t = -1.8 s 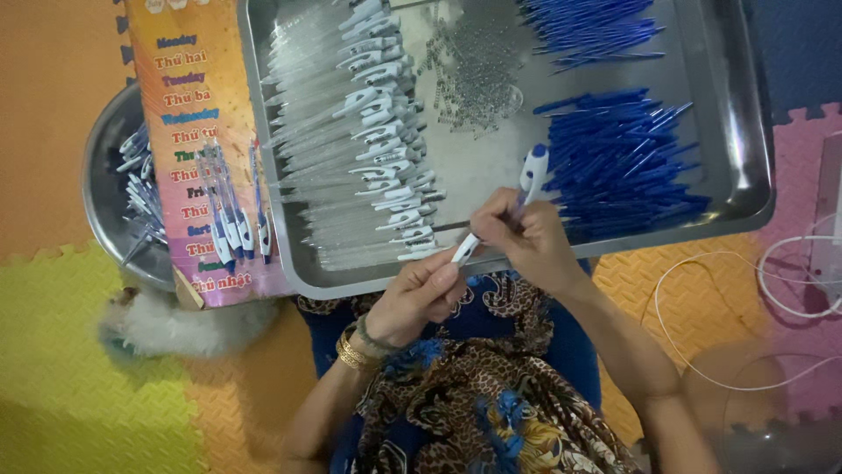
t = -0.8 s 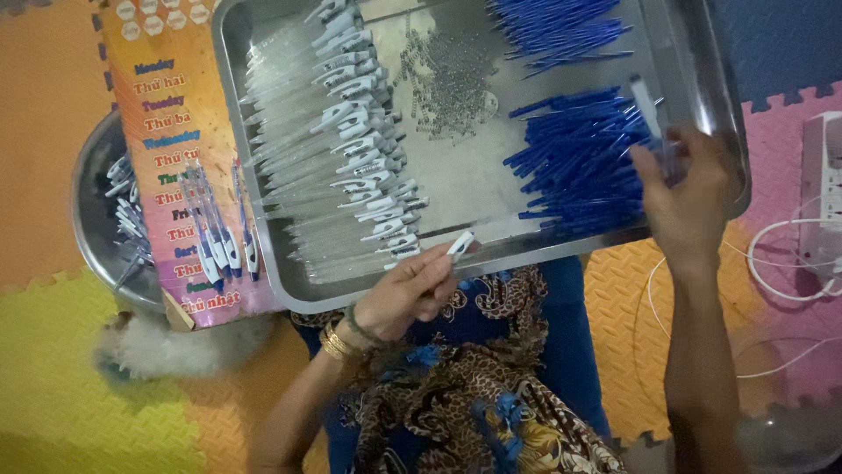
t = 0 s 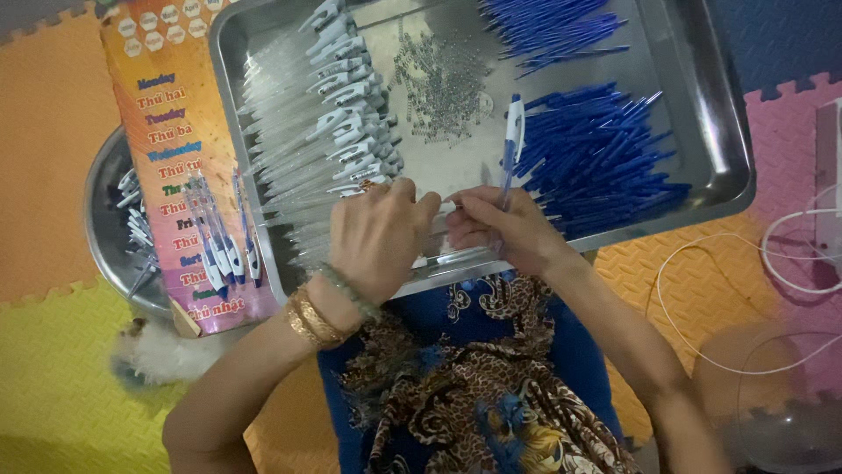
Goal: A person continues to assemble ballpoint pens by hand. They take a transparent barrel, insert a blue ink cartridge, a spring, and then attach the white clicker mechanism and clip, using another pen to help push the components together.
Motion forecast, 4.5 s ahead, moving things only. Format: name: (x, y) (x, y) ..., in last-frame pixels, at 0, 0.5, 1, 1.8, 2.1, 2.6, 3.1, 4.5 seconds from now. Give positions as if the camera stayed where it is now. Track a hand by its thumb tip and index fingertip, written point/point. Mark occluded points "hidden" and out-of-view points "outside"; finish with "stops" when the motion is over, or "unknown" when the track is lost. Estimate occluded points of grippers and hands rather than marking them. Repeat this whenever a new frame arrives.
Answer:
blue and white ballpoint pen: (509, 171) (621, 115) (679, 62) outside outside (653, 114) (680, 162) (414, 188)
clear pen barrel with white clip: (401, 224) (405, 226) (412, 222) (421, 110) (424, 107) (274, 25) (283, 31) hidden
blue ink cartridge: hidden (504, 179) (537, 150) (567, 50) hidden hidden hidden hidden
clear pen with white clip: (203, 245) (203, 245) (203, 245) (203, 245) (203, 245) hidden hidden (238, 196)
left hand: (420, 221)/(429, 212) (428, 227)/(444, 204) (441, 215)/(460, 194) (427, 98)/(434, 113) (425, 100)/(433, 103) (313, 9)/(293, 19) (201, 59)/(185, 35) (140, 224)/(127, 222)
right hand: (467, 202)/(451, 202) (550, 149)/(545, 161) (597, 106)/(585, 121) outside outside (604, 129)/(593, 151) (634, 166)/(608, 210) (393, 215)/(415, 232)

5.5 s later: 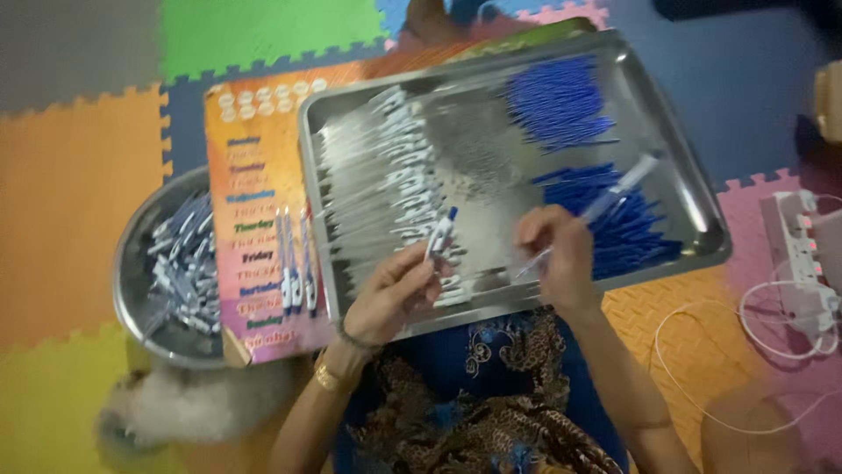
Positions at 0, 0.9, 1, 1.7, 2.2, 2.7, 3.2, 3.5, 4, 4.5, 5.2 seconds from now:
blue and white ballpoint pen: (592, 212) (546, 266) (546, 265) (552, 289) (532, 316) (523, 235) (519, 217) (600, 169) (664, 199) (527, 224) (590, 162)
clear pen with white clip: (428, 263) (446, 276) (447, 277) (449, 276) (442, 277) (453, 293) (459, 291) (464, 301) (465, 289) (455, 255) (444, 232)
blue pen plunger: (451, 213) (456, 222) (456, 223) (453, 225) (451, 227) (472, 231) (493, 236) (539, 208) hidden hidden hidden
left hand: (431, 267)/(450, 247) (436, 260)/(458, 251) (436, 261)/(458, 252) (441, 266)/(461, 248) (435, 259)/(461, 270) (452, 267)/(479, 273) (463, 273)/(481, 254) (467, 276)/(493, 269) (476, 276)/(488, 278) (477, 262)/(475, 251) (469, 219)/(482, 209)
right hand: (579, 219)/(523, 241) (461, 262)/(477, 261) (462, 262)/(477, 260) (468, 278)/(480, 273) (466, 290)/(461, 283) (478, 224)/(472, 238) (497, 208)/(506, 229) (562, 168)/(553, 194) (648, 195)/(640, 209) (505, 222)/(477, 236) (543, 180)/(545, 172)

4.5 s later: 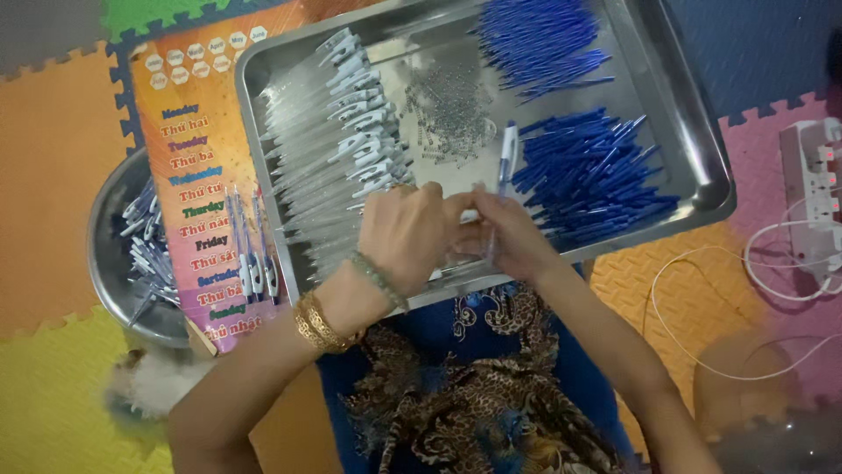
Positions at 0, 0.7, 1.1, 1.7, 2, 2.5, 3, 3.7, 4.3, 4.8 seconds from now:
blue and white ballpoint pen: (501, 191) (572, 113) (605, 58) (590, 56) (521, 117) (486, 103) (498, 73) (485, 78) (492, 82) (472, 97)
clear pen with white clip: (428, 226) (412, 203) (413, 194) (416, 204) (418, 178) (430, 116) (293, 69) (309, 53) (307, 58) hidden
blue ink cartridge: hidden (501, 160) (529, 105) hidden hidden hidden hidden hidden hidden hidden
left hand: (443, 240)/(441, 227) (430, 193)/(447, 179) (430, 189)/(449, 173) (429, 198)/(445, 183) (444, 181)/(443, 163) (455, 131)/(432, 125) (316, 76)/(313, 64) (314, 58)/(325, 47) (310, 57)/(321, 51) (268, 78)/(278, 40)
right hand: (475, 191)/(447, 206) (516, 140)/(520, 128) (552, 79)/(551, 79) (566, 70)/(571, 66) (520, 122)/(520, 121) (455, 100)/(453, 119) (462, 108)/(463, 103) (456, 102)/(459, 104) (458, 106)/(461, 107) (458, 111)/(461, 115)

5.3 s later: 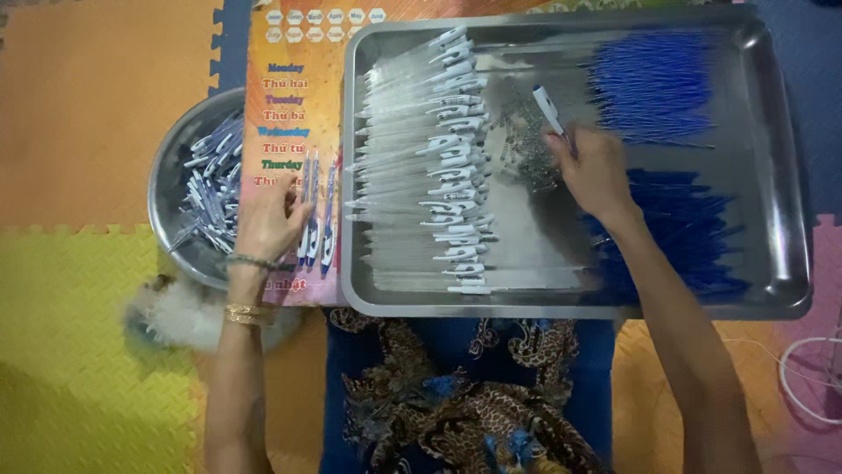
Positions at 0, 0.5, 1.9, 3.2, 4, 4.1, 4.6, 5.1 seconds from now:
blue and white ballpoint pen: (563, 132) (546, 143) (609, 210) (587, 273) (584, 282) (583, 279) (528, 342) (567, 228)
clear pen with white clip: (305, 211) (289, 241) (470, 284) (467, 273) (462, 268) (461, 265) (466, 261) (475, 278)
left hand: (317, 212)/(302, 185) (313, 204)/(296, 211) (410, 360)/(454, 265) (477, 277)/(494, 240) (475, 266)/(491, 231) (471, 260)/(490, 231) (473, 255)/(485, 228) (485, 269)/(504, 241)
right hand: (540, 134)/(557, 161) (527, 153)/(532, 169) (552, 218)/(544, 226) (502, 259)/(518, 260) (496, 254)/(515, 258) (494, 254)/(512, 259) (476, 272)/(475, 282) (520, 231)/(504, 226)

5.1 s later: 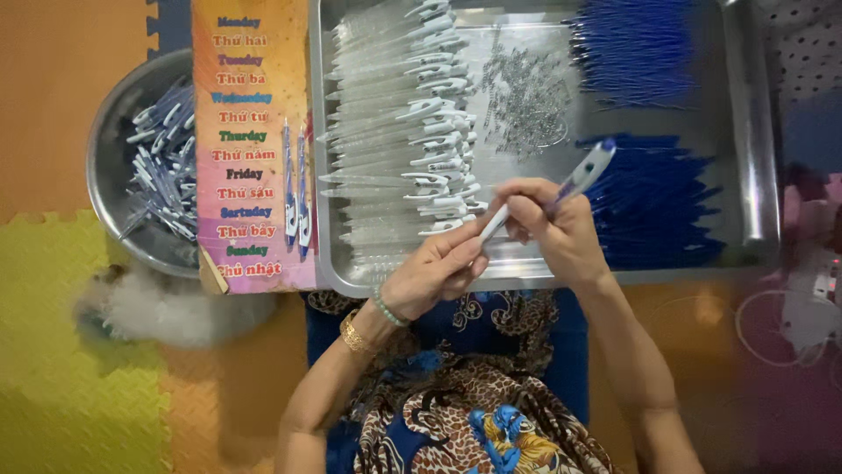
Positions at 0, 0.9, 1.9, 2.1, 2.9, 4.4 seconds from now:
blue and white ballpoint pen: (563, 194) (731, 178) (564, 164) (557, 163) (686, 134) (737, 95)
clear pen with white clip: (471, 250) (479, 261) (465, 180) (471, 181) (466, 200) (491, 121)
blue ink cartridge: hidden hidden hidden hidden (583, 153) (647, 98)
left hand: (476, 240)/(494, 210) (494, 252)/(517, 231) (485, 180)/(477, 190) (487, 185)/(480, 185) (480, 198)/(503, 175) (529, 117)/(521, 121)
right hand: (515, 198)/(497, 194) (694, 173)/(687, 185) (537, 162)/(514, 167) (532, 161)/(511, 165) (626, 130)/(626, 121) (694, 69)/(691, 74)

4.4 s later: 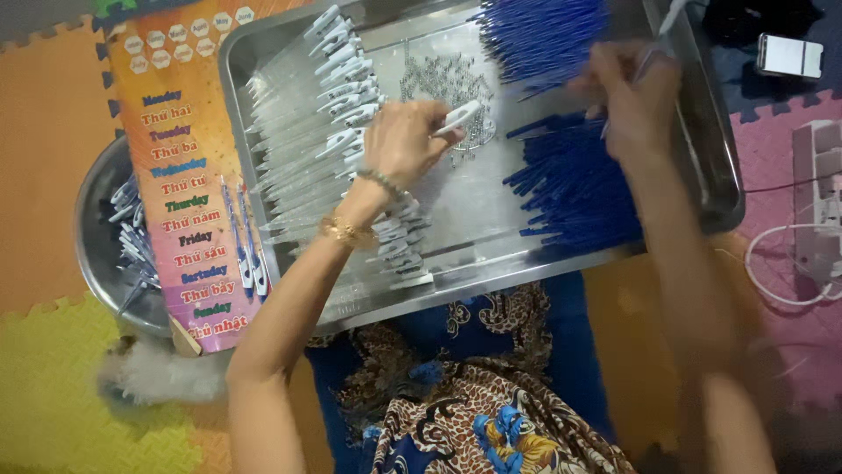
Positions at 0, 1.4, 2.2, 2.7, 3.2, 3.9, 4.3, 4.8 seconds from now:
blue and white ballpoint pen: (645, 63) (599, 108) (558, 195) (427, 257) (477, 232) (497, 247) (514, 232) (586, 248)
clear pen with white clip: (418, 138) (287, 76) hidden hidden hidden hidden hidden hidden
clear pen with white clip: (236, 237) hidden (236, 239) (261, 265) (374, 280) (447, 304) (457, 284) (451, 276)
left hand: (455, 126)/(447, 132) (324, 81)/(318, 52) (247, 237)/(234, 229) (295, 265)/(274, 250) (395, 282)/(374, 275) (444, 299)/(459, 301) (447, 273)/(472, 256) (446, 257)/(468, 246)
right hand: (595, 47)/(596, 51) (559, 112)/(550, 111) (521, 194)/(507, 199) (401, 273)/(382, 247) (446, 254)/(429, 246) (485, 261)/(457, 248) (491, 240)/(471, 237) (519, 242)/(522, 256)

